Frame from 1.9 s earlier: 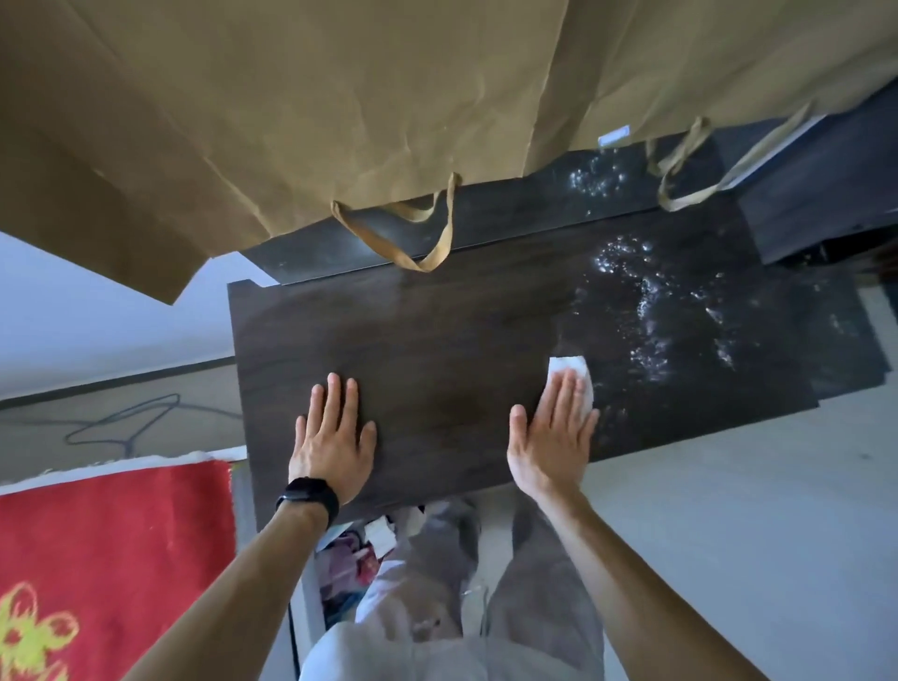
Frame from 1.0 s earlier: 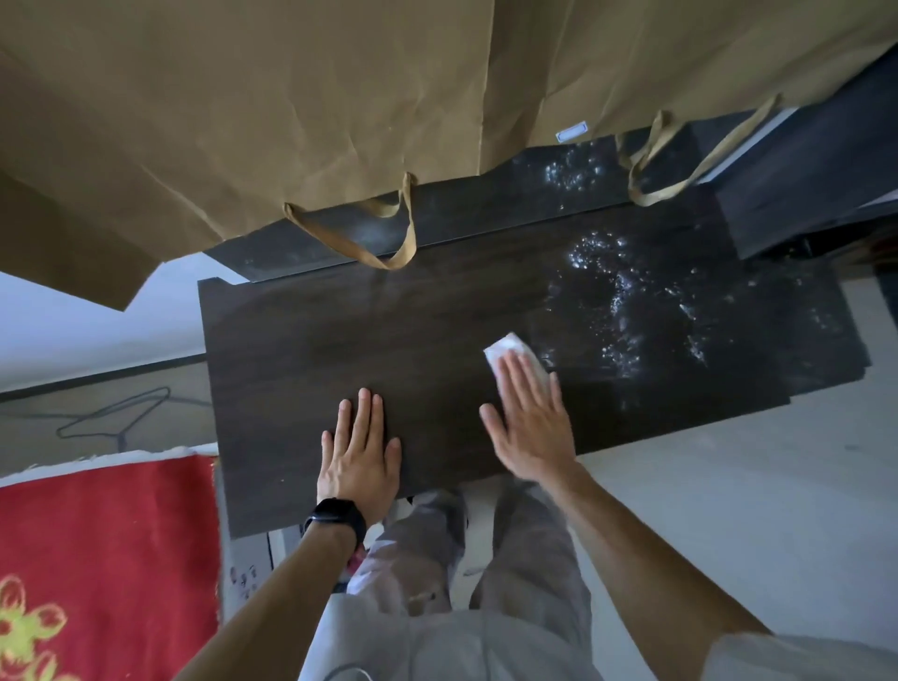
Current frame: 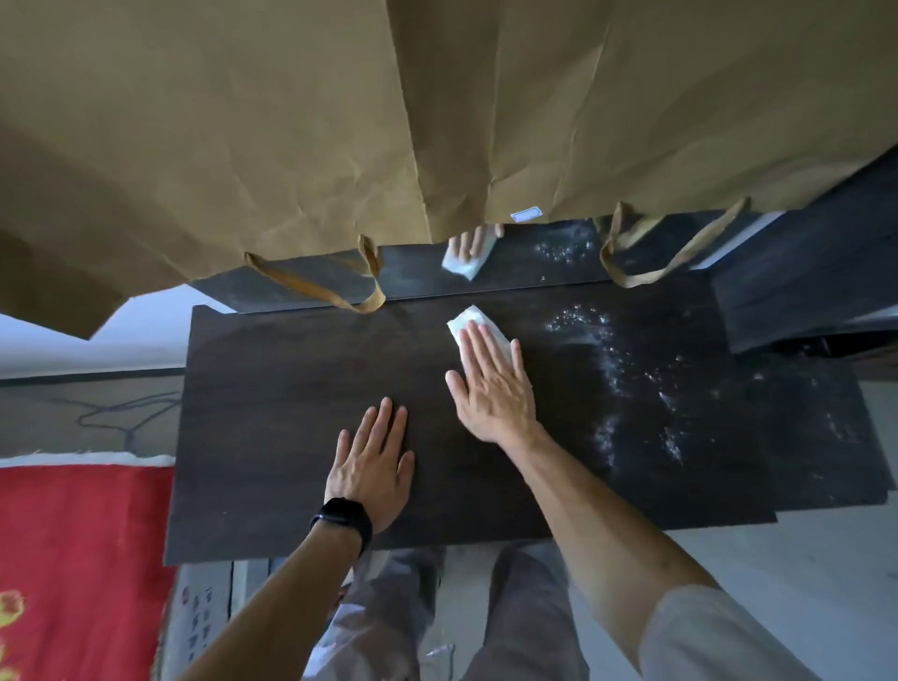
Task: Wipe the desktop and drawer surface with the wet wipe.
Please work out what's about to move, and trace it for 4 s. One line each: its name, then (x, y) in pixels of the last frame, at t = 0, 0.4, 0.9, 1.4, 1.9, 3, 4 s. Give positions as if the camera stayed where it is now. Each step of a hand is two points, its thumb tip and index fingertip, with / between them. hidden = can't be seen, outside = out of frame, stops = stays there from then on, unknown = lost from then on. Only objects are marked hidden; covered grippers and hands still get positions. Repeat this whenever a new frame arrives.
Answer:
white wet wipe: (473, 324) (595, 337) (725, 354) (698, 305) (723, 339) (684, 335) (553, 392)
left hand: (408, 447)/(398, 405) (444, 435)/(429, 391) (458, 429)/(436, 390) (467, 427)/(434, 392) (483, 414)/(436, 391) (462, 436)/(436, 396) (524, 520)/(484, 484)
right hand: (454, 371)/(471, 330) (545, 364)/(591, 346) (663, 345)/(714, 353) (638, 334)/(689, 318) (678, 371)/(723, 347) (649, 370)/(685, 343) (569, 449)/(557, 397)

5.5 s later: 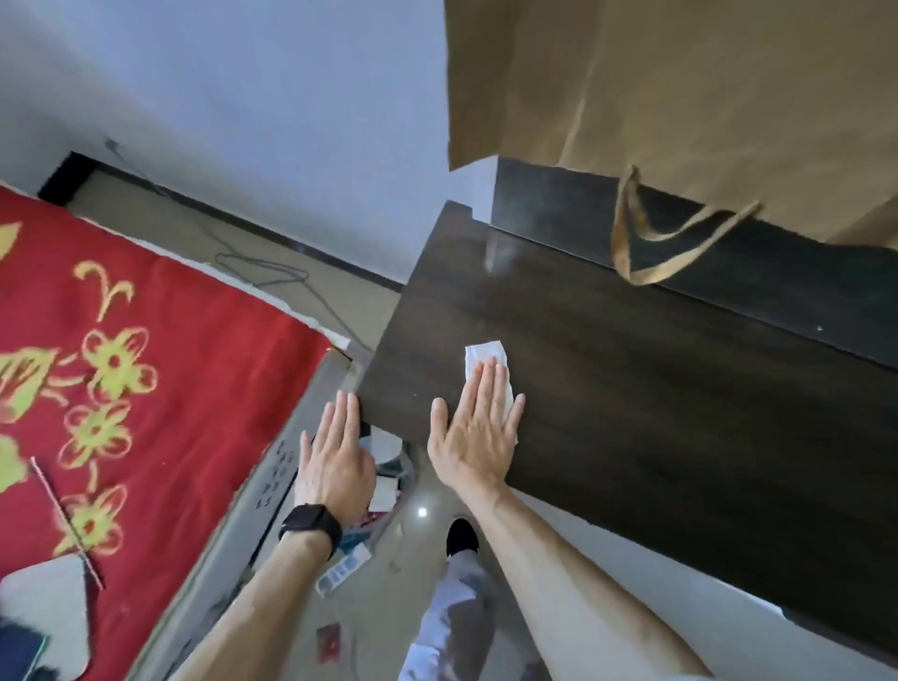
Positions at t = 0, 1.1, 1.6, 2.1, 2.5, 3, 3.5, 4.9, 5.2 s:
white wet wipe: (485, 359) (885, 608) outside outside outside (877, 526) (895, 500) (880, 593) outside
left hand: (358, 448)/(343, 394) (601, 557)/(651, 506) (833, 649)/(833, 586) outside outside outside outside outside outside
right hand: (443, 400)/(486, 368) (818, 615)/(877, 608) outside outside outside (853, 577)/(883, 531) (873, 539)/outside (879, 659)/(884, 601) outside

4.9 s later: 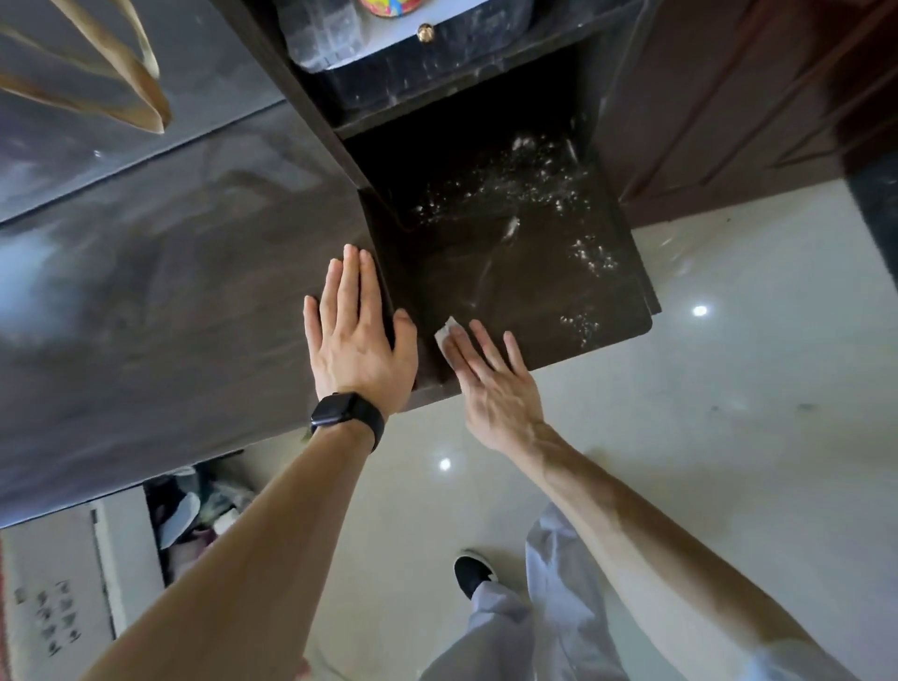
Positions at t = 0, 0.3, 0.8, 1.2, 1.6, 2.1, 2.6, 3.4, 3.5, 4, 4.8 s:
white wet wipe: (448, 334) (490, 260) (426, 291) (503, 216) (393, 178) (552, 155) (567, 266) (541, 171) (542, 180) (568, 232) (570, 206)
right hand: (480, 393)/(455, 339) (477, 305)/(492, 262) (433, 342)/(427, 292) (480, 268)/(505, 222) (414, 225)/(402, 179) (513, 190)/(561, 162) (520, 305)/(575, 274) (521, 177)/(577, 150) (522, 185)/(578, 165) (551, 246)/(596, 216) (559, 207)/(605, 176)

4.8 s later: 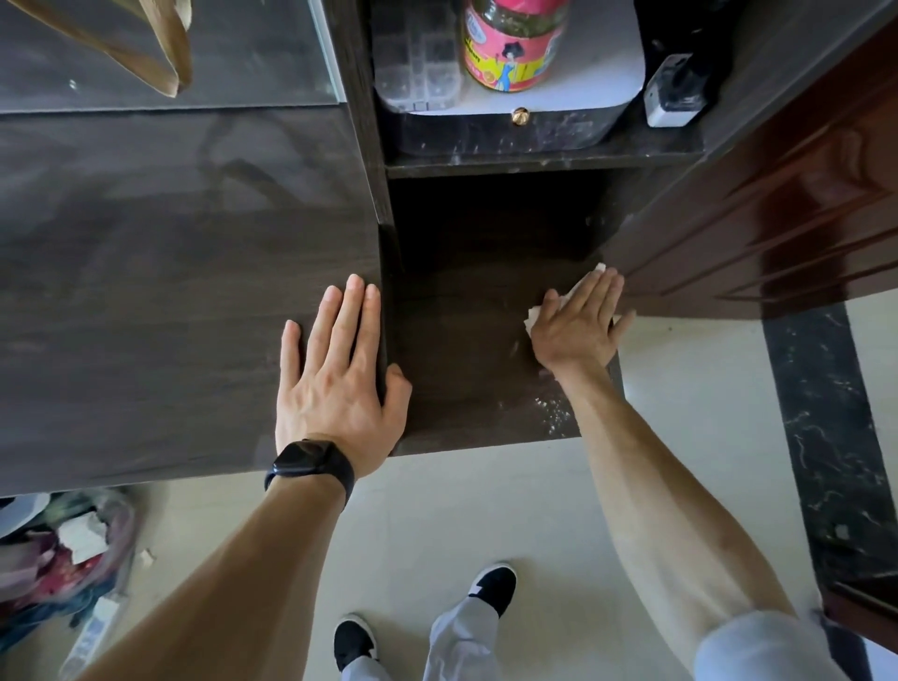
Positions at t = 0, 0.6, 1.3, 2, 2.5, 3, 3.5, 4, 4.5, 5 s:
white wet wipe: (568, 293) (566, 397) (512, 304) (589, 396) (517, 426) (606, 335) (601, 362) (445, 355) (577, 374) (416, 435)
right hand: (559, 292)/(605, 276) (561, 396)/(610, 381) (489, 317)/(539, 299) (574, 393)/(623, 395) (501, 415)/(546, 436) (569, 361)/(608, 339) (575, 408)/(606, 367) (431, 410)/(455, 360) (535, 397)/(574, 375) (388, 487)/(409, 443)

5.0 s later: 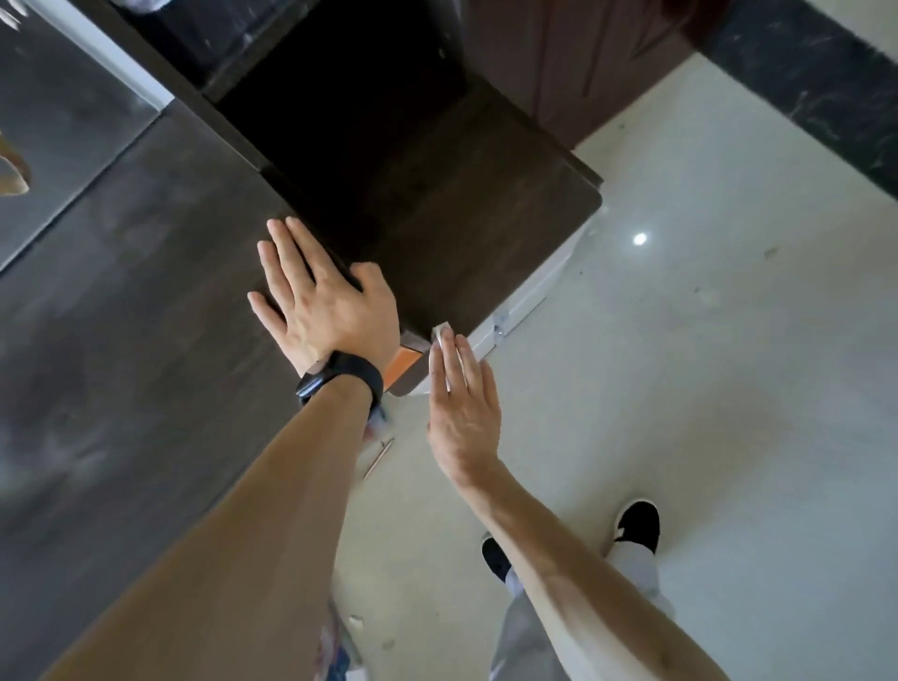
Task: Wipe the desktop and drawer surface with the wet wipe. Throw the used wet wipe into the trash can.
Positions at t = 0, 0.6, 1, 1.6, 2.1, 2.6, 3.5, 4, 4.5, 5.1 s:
white wet wipe: (442, 334) (460, 413) (438, 338) (481, 253) (498, 199) (427, 203) (511, 199) (530, 146) (610, 300) hidden
left hand: (350, 267)/(285, 222) (352, 269)/(288, 221) (356, 271)/(288, 223) (355, 265)/(285, 222) (351, 261)/(284, 217) (348, 262)/(283, 219) (350, 263)/(282, 219) (349, 265)/(281, 222) (356, 263)/(292, 224) (886, 515)/(839, 382)
right hand: (454, 391)/(442, 344) (473, 396)/(461, 400) (463, 318)/(448, 293) (492, 278)/(482, 257) (520, 257)/(497, 205) (462, 241)/(430, 201) (507, 245)/(518, 191) (528, 167)/(542, 133) (616, 287)/(629, 308) unknown

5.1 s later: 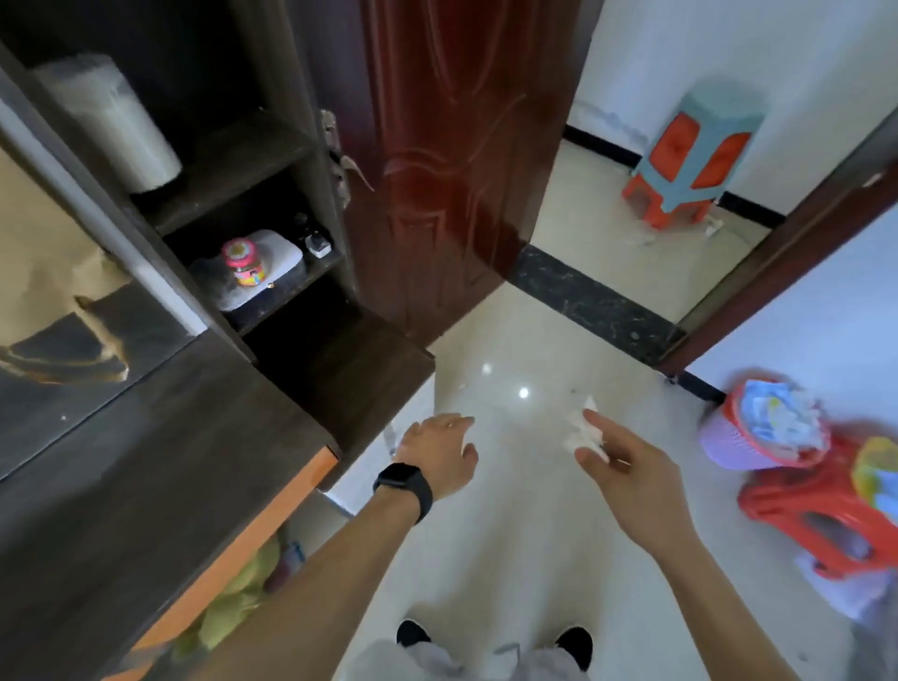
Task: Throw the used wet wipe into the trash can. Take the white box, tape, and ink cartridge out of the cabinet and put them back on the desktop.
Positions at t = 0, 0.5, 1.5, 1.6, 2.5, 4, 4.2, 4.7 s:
white wet wipe: (586, 433) outside outside outside (889, 403) hidden hidden hidden
left hand: (472, 441)/(470, 413) (858, 422)/(857, 390) outside outside outside (688, 399)/(629, 376) (568, 409)/(502, 385) (326, 357)/(283, 343)
right hand: (576, 451)/(578, 415) outside outside outside (894, 410)/(879, 409) (803, 281)/(759, 251) (698, 287)/(655, 259) (394, 277)/(365, 257)

